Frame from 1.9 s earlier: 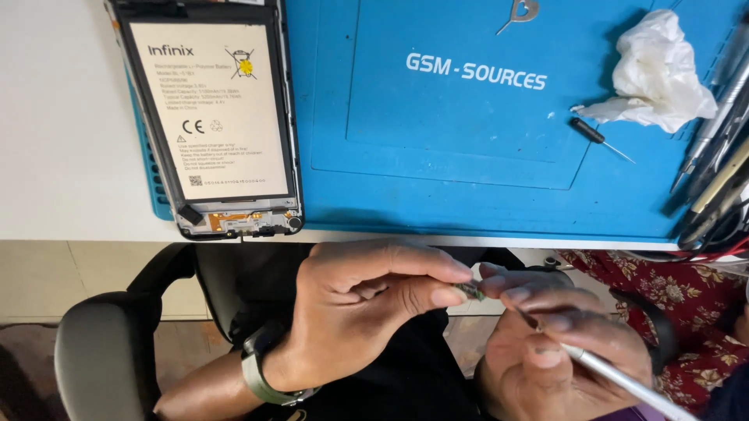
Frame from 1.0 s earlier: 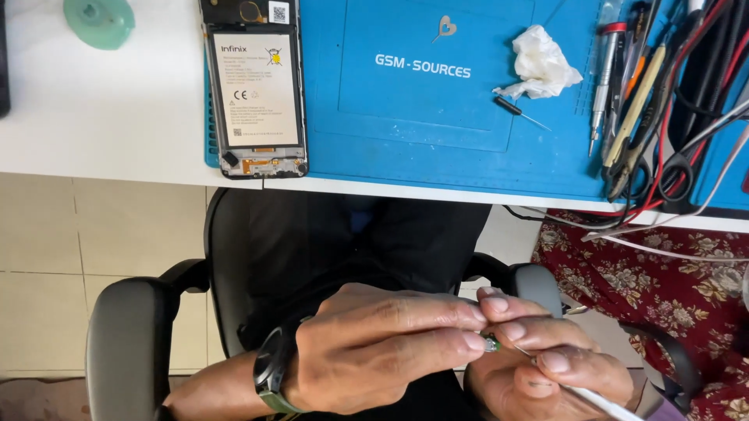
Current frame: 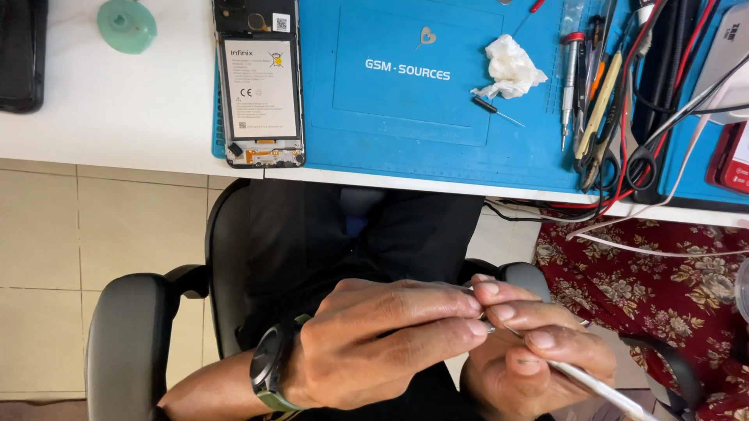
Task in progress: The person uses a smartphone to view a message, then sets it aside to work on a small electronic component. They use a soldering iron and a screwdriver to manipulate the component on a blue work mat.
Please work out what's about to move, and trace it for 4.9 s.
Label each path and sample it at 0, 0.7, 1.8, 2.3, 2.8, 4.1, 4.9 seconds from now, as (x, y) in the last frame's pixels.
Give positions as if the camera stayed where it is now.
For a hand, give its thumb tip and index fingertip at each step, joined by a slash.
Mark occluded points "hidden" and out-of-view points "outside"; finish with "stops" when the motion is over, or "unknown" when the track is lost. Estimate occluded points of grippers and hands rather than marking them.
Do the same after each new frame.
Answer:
small green circuit board: (487, 325) (337, 191) (426, 268) (430, 273) (430, 274) (417, 294) (408, 282)
silver precision knife: (579, 377) (548, 209) (481, 358) (471, 363) (469, 372) (432, 328) (451, 402)
left hand: (458, 329)/(473, 329) (331, 199)/(324, 193) (422, 272)/(427, 257) (429, 276)/(424, 261) (426, 278)/(422, 262) (418, 299)/(409, 283) (409, 285)/(399, 275)
right hand: (535, 352)/(550, 337) (507, 151)/(484, 137) (460, 344)/(460, 317) (447, 336)/(450, 312) (437, 334)/(446, 314) (426, 362)/(431, 342) (413, 342)/(425, 322)

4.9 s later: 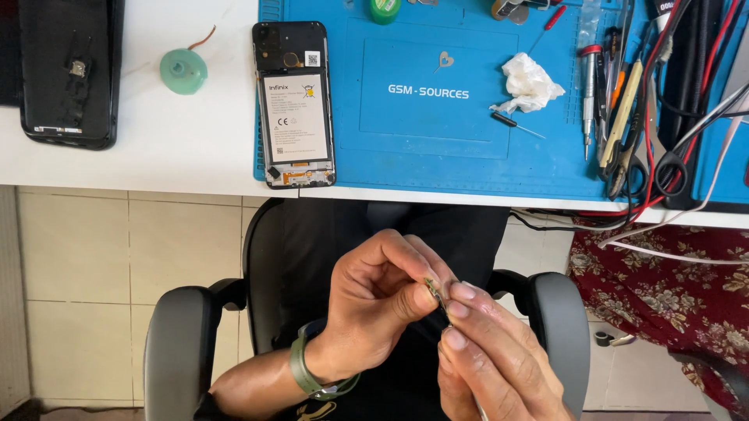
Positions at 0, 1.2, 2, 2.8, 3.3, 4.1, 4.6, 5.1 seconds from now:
small green circuit board: (433, 290) (422, 289) (419, 302) (423, 304) (419, 299) (419, 305) (415, 305) (422, 309)
silver precision knife: (477, 403) (438, 315) (429, 320) (430, 326) (430, 320) (431, 325) (428, 323) (432, 329)
left hand: (434, 292)/(424, 283) (420, 291)/(412, 283) (423, 300)/(413, 291) (420, 303)/(416, 293) (421, 299)/(410, 289) (422, 306)/(407, 295) (418, 305)/(403, 295) (421, 309)/(415, 301)
right hand: (440, 347)/(450, 328) (430, 349)/(438, 331) (425, 358)/(434, 338) (426, 361)/(438, 348) (426, 360)/(438, 344) (426, 368)/(437, 351) (422, 361)/(433, 347) (427, 367)/(438, 347)

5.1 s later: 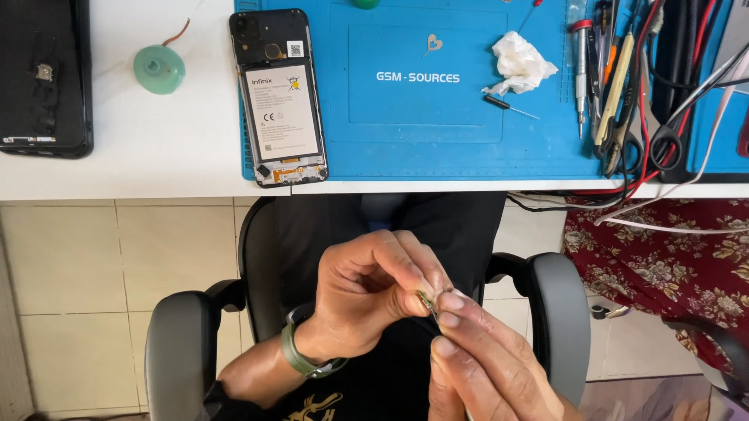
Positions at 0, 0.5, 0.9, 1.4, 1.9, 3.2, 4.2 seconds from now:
small green circuit board: (426, 302) (431, 292) (425, 286) (425, 285) (421, 285) (419, 270) (429, 278)
silver precision knife: (437, 320) (463, 394) (463, 394) (462, 390) (462, 392) (453, 375) (466, 382)
left hand: (425, 302)/(418, 294) (432, 296)/(423, 283) (426, 288)/(418, 276) (425, 284)/(415, 274) (420, 285)/(412, 273) (419, 273)/(408, 266) (428, 281)/(421, 269)
right hand: (433, 359)/(444, 339) (435, 345)/(443, 332) (436, 347)/(442, 331) (435, 347)/(439, 325) (433, 341)/(439, 324) (426, 323)/(434, 310) (438, 335)/(443, 322)

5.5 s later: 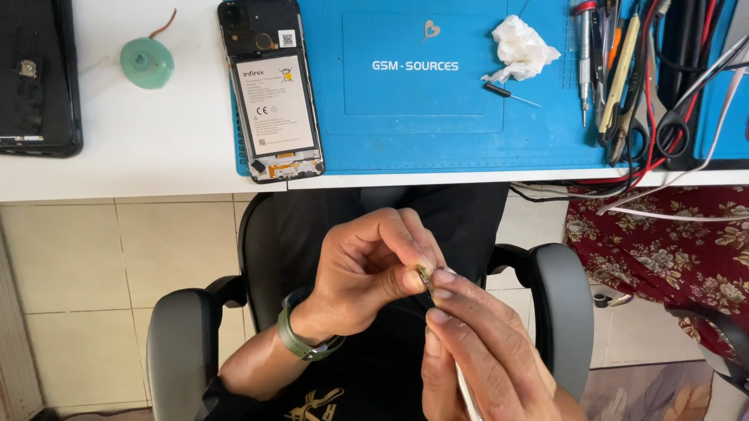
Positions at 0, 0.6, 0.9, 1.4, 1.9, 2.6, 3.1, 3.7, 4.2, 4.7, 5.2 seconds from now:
small green circuit board: (424, 275) (427, 273) (424, 273) (418, 269) (418, 266) (415, 262) (413, 297) (458, 331) (482, 341) (479, 351) (479, 349)
silver precision knife: (459, 372) (463, 372) (461, 370) (455, 378) (457, 365) (460, 361) (537, 356) (567, 363) (573, 378) (565, 385) (562, 382)
left hand: (424, 277)/(416, 268) (426, 276)/(419, 264) (423, 275)/(416, 264) (416, 273)/(410, 262) (416, 266)/(408, 257) (413, 266)/(407, 258) (422, 279)/(431, 272) (465, 310)/(464, 299) (471, 362)/(474, 349) (446, 361)/(470, 361) (433, 355)/(471, 358)
right hand: (434, 326)/(437, 313) (436, 330)/(439, 315) (434, 330)/(439, 312) (425, 322)/(434, 309) (429, 321)/(434, 303) (436, 325)/(438, 304) (534, 312)/(520, 258) (485, 324)/(497, 300) (490, 339)/(504, 315) (486, 347)/(498, 328) (486, 345)/(499, 324)

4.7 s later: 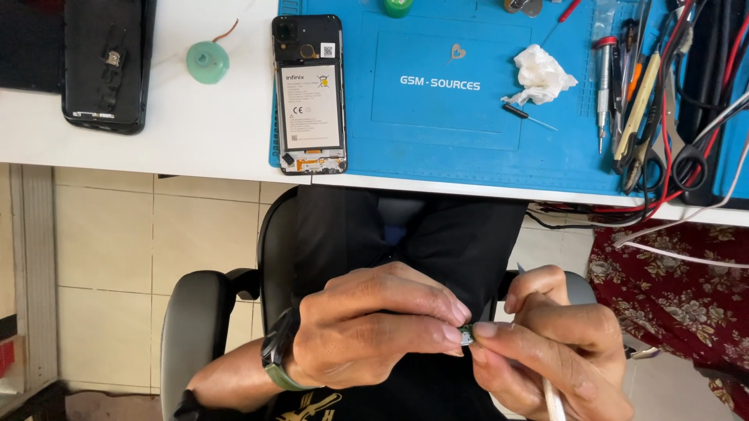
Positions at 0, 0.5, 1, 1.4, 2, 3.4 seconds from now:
small green circuit board: (466, 334) (465, 331) (403, 156) (404, 151) (405, 144) (407, 145)
silver precision knife: (548, 381) (545, 378) (552, 231) (492, 170) (484, 180) (482, 170)
left hand: (431, 330)/(453, 334) (419, 322)/(454, 331) (395, 161)/(400, 163) (388, 135)/(401, 148) (402, 136)/(406, 144) (403, 134)/(407, 145)
right hand: (476, 340)/(488, 320) (477, 338)/(489, 316) (579, 212)/(491, 185) (456, 160)/(440, 155) (434, 174)/(437, 156) (437, 154)/(432, 147)

